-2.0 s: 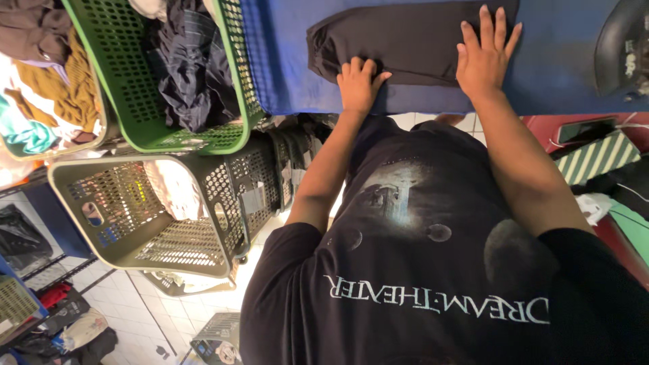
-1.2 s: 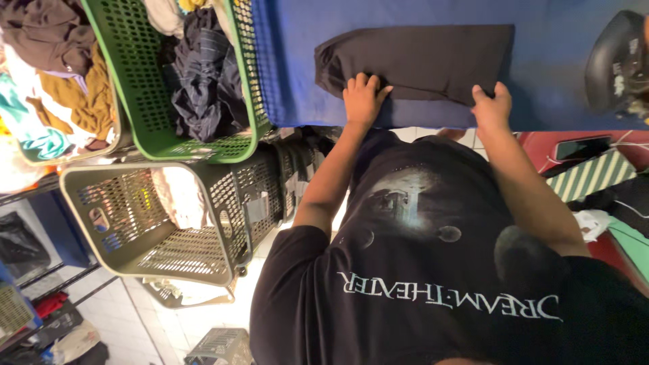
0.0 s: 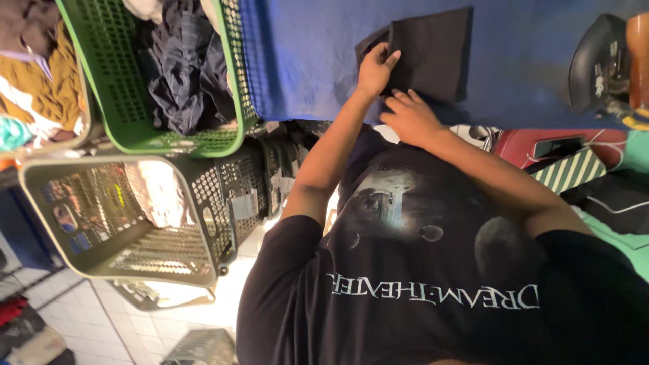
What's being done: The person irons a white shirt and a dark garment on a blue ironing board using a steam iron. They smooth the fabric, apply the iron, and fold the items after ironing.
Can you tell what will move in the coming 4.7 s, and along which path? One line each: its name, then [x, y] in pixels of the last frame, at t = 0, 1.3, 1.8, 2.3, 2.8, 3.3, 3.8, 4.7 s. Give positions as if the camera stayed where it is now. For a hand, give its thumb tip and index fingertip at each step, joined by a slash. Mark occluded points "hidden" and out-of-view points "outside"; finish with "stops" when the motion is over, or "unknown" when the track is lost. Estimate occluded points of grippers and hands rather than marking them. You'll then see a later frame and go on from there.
black folded garment: [424, 56] [404, 61] [396, 70] [446, 55] [456, 66] [453, 66] [467, 65] [458, 63]
left hand: [404, 42]/[400, 42] [371, 54]/[352, 34] [375, 45]/[359, 43] [395, 85]/[411, 72] [422, 85]/[421, 55] [426, 84]/[423, 49] [430, 87]/[428, 53] [431, 87]/[429, 55]
right hand: [388, 125]/[383, 115] [417, 22]/outside [429, 19]/[434, 4] [516, 76]/[509, 72] [620, 72]/outside [479, 26]/[484, 9] unknown

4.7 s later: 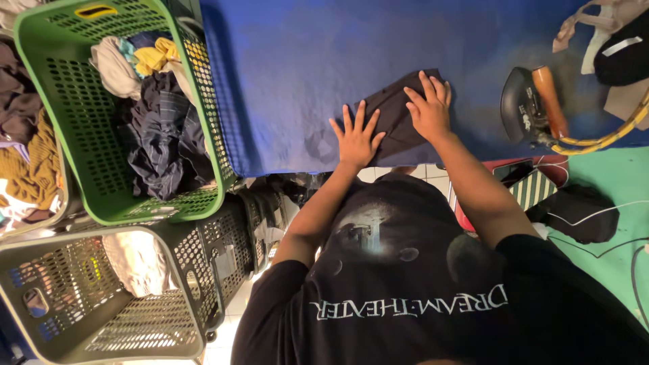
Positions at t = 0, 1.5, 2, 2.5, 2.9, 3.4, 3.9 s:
steam iron with wooden handle: [533, 104] [416, 98] [362, 113] [413, 109] [486, 117] [503, 116] [503, 116]
left hand: [385, 131]/[378, 106] [310, 153]/[299, 138] [306, 154]/[298, 139] [301, 154]/[292, 138] [304, 154]/[294, 138] [383, 137]/[376, 114] [362, 118]/[346, 112]
right hand: [403, 98]/[400, 82] [423, 97]/[422, 76] [367, 119]/[362, 93] [420, 110]/[424, 84] [486, 122]/[512, 101] [397, 121]/[398, 97] [419, 108]/[431, 86]

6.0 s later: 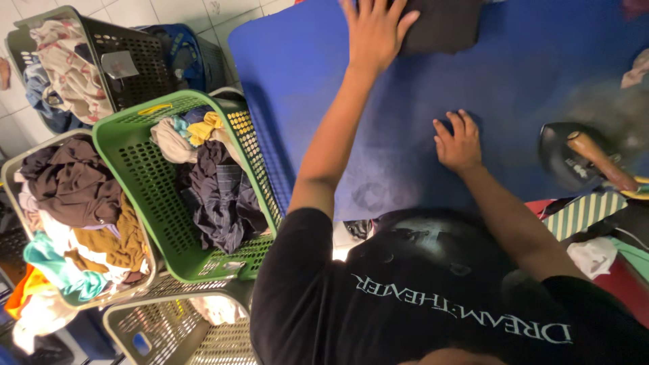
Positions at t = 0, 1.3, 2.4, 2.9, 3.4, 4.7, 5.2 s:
black folded garment: [438, 24] outside stops
navy pinstriped shirt: [221, 203] [226, 211] [330, 310] [297, 296] [305, 282] [265, 331] [256, 234]
plain dark garment: [211, 160] [211, 160] hidden hidden hidden [222, 220] hidden
left hand: [409, 21]/outside [247, 171]/[238, 173] [397, 253]/[391, 253] [395, 294]/[381, 280] [276, 219]/[253, 206] [245, 187]/[228, 181] unknown
right hand: [434, 138]/[433, 120] [438, 130]/[437, 113] [408, 219]/[398, 181] [356, 224]/[347, 203] [349, 228]/[343, 198] [391, 247]/[400, 201] [333, 168]/[347, 136]

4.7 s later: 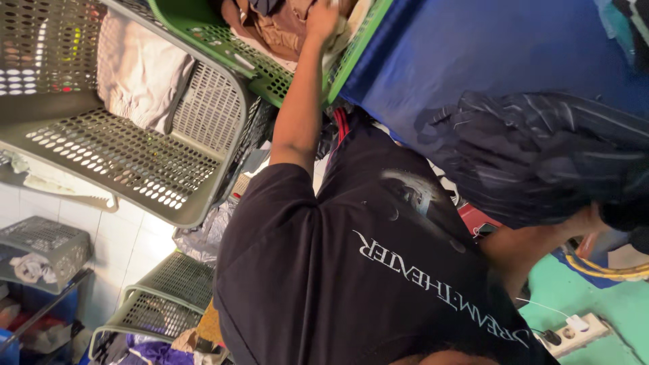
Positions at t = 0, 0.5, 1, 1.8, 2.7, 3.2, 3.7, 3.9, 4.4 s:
navy pinstriped shirt: [537, 152] [453, 53] [443, 68] [497, 1] stops
plain dark garment: [269, 6] hidden hidden [381, 29] [447, 59] [514, 95] outside outside outside
right hand: [550, 178]/[584, 149] [472, 74]/[513, 59] [449, 111]/[481, 95] [468, 75]/[471, 63] [520, 107]/[547, 82] [472, 115]/[495, 84] [567, 133]/[610, 107] [582, 139]/[627, 113] [496, 137]/[535, 109]

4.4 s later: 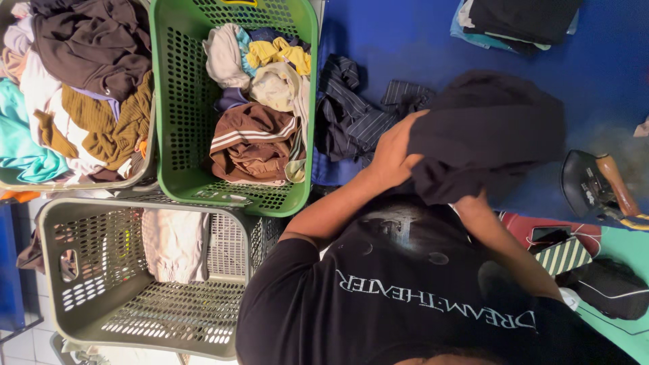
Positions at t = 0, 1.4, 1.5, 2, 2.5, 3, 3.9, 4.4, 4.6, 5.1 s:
navy pinstriped shirt: [360, 112] [374, 108] [342, 101] [316, 121] [313, 103] [426, 120] [394, 80] [391, 80] [392, 79] [393, 72]
plain dark garment: [487, 134] [542, 184] [501, 175] [407, 67] [337, 52] [337, 52] [337, 52] [337, 52] [337, 52] hidden
left hand: [430, 150]/[428, 111] [340, 106]/[336, 106] [297, 113]/[295, 107] [296, 130]/[290, 133] [316, 129]/[312, 125] [394, 117]/[396, 118] [295, 120]/[283, 118] [288, 124]/[258, 115] [280, 133]/[245, 127] [268, 110]/[254, 109]
right hand: [435, 155]/[451, 122] [507, 124]/[537, 83] [500, 114]/[529, 72] [419, 60]/[445, 14] [398, 145]/[417, 105] [448, 134]/[461, 117] [400, 178]/[398, 151] [415, 149]/[412, 145] [423, 124]/[419, 119] [379, 141]/[385, 98]

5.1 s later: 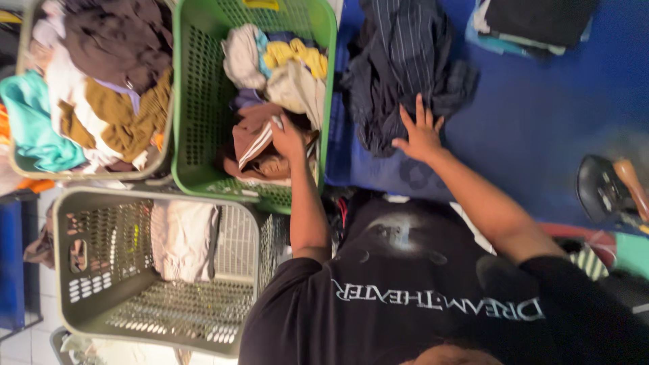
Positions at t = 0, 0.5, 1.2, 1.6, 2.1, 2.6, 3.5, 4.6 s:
brown and cream varsity jacket: [264, 142] [269, 145] [314, 139] [290, 150] [317, 151] [307, 143] [303, 149] [310, 143]
left hand: [282, 109]/[269, 108] [331, 140]/[330, 141] [326, 169]/[309, 142] [352, 168]/[355, 148] [335, 162]/[322, 143] [323, 138]/[322, 133] [301, 111]/[297, 105] [401, 162]/[408, 143]
right hand: [390, 143]/[397, 100] [381, 127]/[392, 93] [409, 136]/[414, 121] [385, 178]/[382, 125] [420, 154]/[424, 144] [401, 164]/[399, 111] [396, 176]/[395, 141] [409, 159]/[414, 128]

